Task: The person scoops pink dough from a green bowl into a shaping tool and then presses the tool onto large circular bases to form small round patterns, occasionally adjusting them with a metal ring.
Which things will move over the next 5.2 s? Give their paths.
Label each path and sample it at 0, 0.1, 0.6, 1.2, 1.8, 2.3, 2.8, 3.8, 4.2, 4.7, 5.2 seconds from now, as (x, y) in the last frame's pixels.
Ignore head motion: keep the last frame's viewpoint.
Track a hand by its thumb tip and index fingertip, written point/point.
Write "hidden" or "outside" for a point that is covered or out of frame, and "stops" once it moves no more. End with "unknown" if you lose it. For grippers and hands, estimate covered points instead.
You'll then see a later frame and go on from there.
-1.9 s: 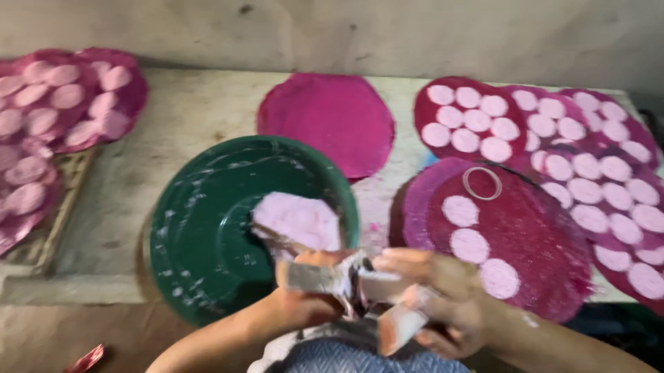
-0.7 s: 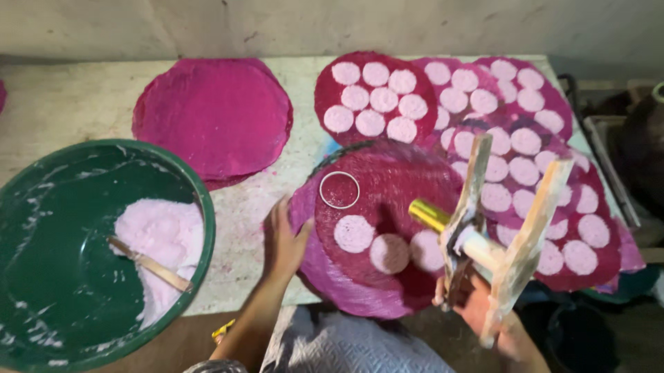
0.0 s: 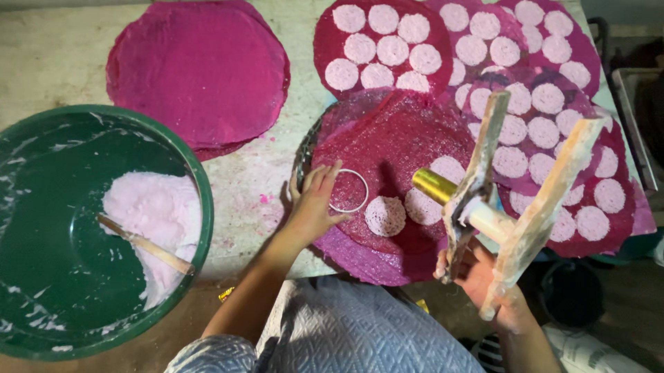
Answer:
wooden dough press with brass nozzle: (493, 216) (482, 214) (372, 230) (355, 182) (355, 170) (368, 174) (358, 165) (476, 171) (387, 166) (359, 142) (355, 127)
thin metal ring: (348, 191) (349, 193) (334, 197) (334, 197) (334, 197) (334, 197) (334, 197) (354, 158) (350, 164) stops
left hand: (350, 220)/(335, 161) (352, 223)/(340, 162) (285, 162)/(330, 130) (266, 132)/(275, 131) (277, 111)/(287, 115) (286, 121)/(299, 121) (278, 91)/(297, 97) (361, 170)/(348, 125) (289, 87)/(340, 80) (265, 95)/(289, 103) (270, 79)/(291, 92)
right hand: (497, 292)/(452, 238) (490, 286)/(446, 237) (438, 241)/(398, 256) (396, 184)/(394, 224) (395, 182)/(404, 211) (403, 180)/(414, 218) (398, 175)/(400, 204) (528, 211)/(457, 200) (431, 169)/(418, 197) (389, 140)/(414, 181) (385, 129)/(394, 145)

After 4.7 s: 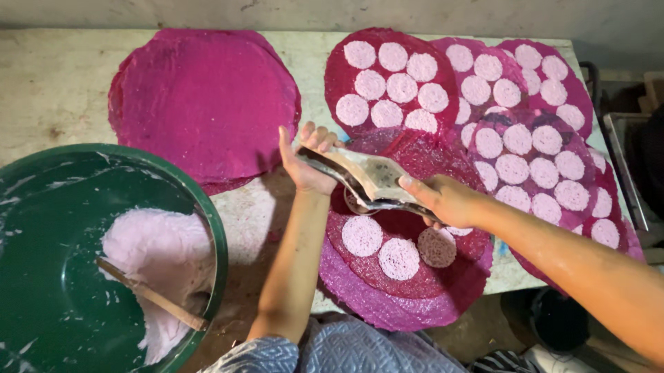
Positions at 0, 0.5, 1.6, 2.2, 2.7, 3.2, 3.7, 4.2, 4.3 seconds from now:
wooden dough press with brass nozzle: (373, 180) (369, 164) (360, 167) (512, 230) (559, 285) (606, 318) outside outside outside
thin metal ring: (362, 199) (362, 199) (362, 199) (368, 200) (360, 195) (407, 203) (396, 215) stops
left hand: (280, 130)/(304, 138) (285, 113)/(305, 127) (281, 105)/(308, 117) (353, 217)/(360, 193) (379, 219)/(354, 169) (420, 240)/(408, 230) outside/(381, 344) outside outside
right hand: (404, 180)/(427, 220) (400, 168)/(405, 182) (399, 177)/(391, 191) (540, 290)/(488, 269) (578, 343)/(525, 304) (609, 372)/(551, 331) outside outside outside

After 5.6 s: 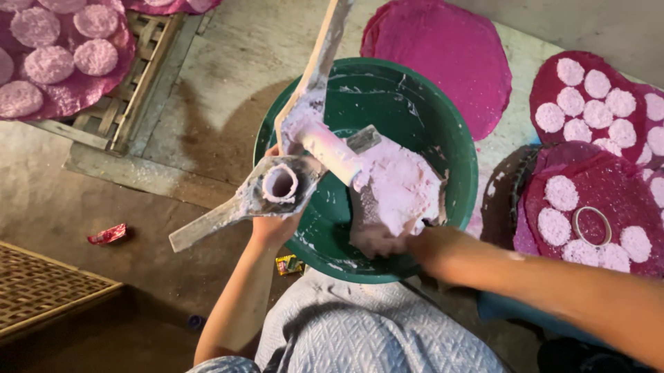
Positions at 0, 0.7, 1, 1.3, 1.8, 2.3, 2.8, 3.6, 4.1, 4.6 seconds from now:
wooden dough press with brass nozzle: (290, 166) (288, 157) (330, 176) (341, 191) (332, 174) (334, 173) (305, 138) (321, 105) (504, 241) (592, 324)
wooden spatula: (415, 234) (384, 230) (427, 204) (407, 207) (412, 182) (393, 180) (388, 151) (369, 184) (401, 201) (401, 201)
left hand: (315, 182)/(297, 152) (312, 172)/(291, 136) (331, 179)/(325, 134) (360, 220)/(369, 186) (347, 198)/(349, 159) (332, 171)/(346, 142) (327, 154)/(313, 111) (328, 122)/(312, 96) (443, 273)/(467, 253) (564, 328)/(561, 299)
right hand: (423, 261)/(423, 263) (407, 234)/(400, 231) (472, 217)/(451, 220) (399, 226)/(399, 216) (461, 198)/(435, 186) (447, 204)/(435, 188) (440, 193)/(432, 166) (398, 209)/(391, 191) (633, 234)/(607, 153) outside

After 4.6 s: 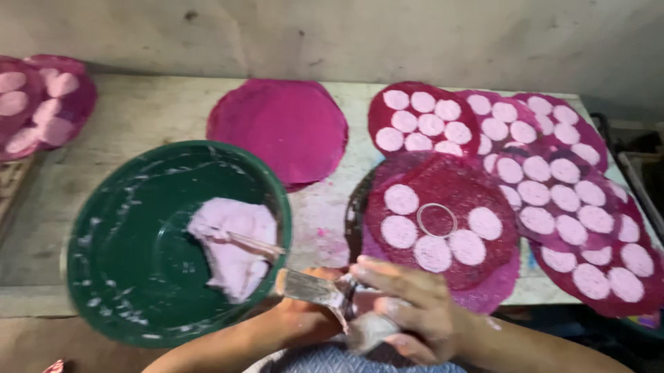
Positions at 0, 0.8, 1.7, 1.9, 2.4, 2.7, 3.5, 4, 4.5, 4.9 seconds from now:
wooden dough press with brass nozzle: (348, 306) (486, 211) (442, 197) (449, 191) (436, 189) (451, 189) (487, 177) (584, 178) (597, 195) (485, 180)
thin metal ring: (437, 220) (437, 220) (437, 220) (437, 220) (437, 220) (437, 220) (438, 218) (452, 200) (465, 194) (464, 194)
left hand: (358, 319)/(361, 291) (414, 175)/(431, 155) (372, 162)/(380, 161) (381, 158)/(389, 158) (370, 148)/(379, 150) (382, 155)/(393, 155) (439, 204)/(416, 179) (458, 222)/(435, 171) (476, 192)/(452, 160) (416, 127)/(439, 139)
right hand: (392, 332)/(380, 300) (539, 220)/(510, 253) (478, 196)/(495, 237) (485, 192)/(500, 227) (470, 198)/(478, 229) (485, 193)/(496, 228) (547, 208)/(501, 222) (642, 216)/(569, 205) (661, 236)/(582, 229) (519, 185)/(526, 222)

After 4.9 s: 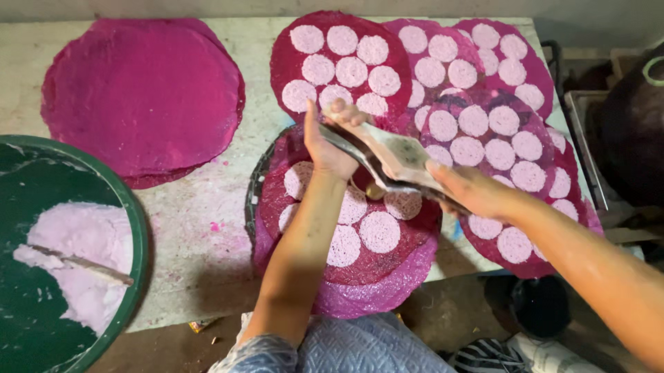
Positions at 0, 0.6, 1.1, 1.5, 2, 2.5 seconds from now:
wooden dough press with brass nozzle: (392, 164) (388, 156) (365, 151) (377, 148) (365, 142) (484, 171)
left hand: (306, 98)/(334, 114) (323, 116)/(333, 123) (298, 103)/(310, 114) (311, 105)/(324, 114) (291, 86)/(318, 91) (385, 211)/(368, 156)
right hand: (432, 168)/(441, 207) (421, 159)/(439, 188) (397, 156)/(405, 173) (412, 151)/(419, 169) (404, 154)/(403, 157) (508, 213)/(463, 213)

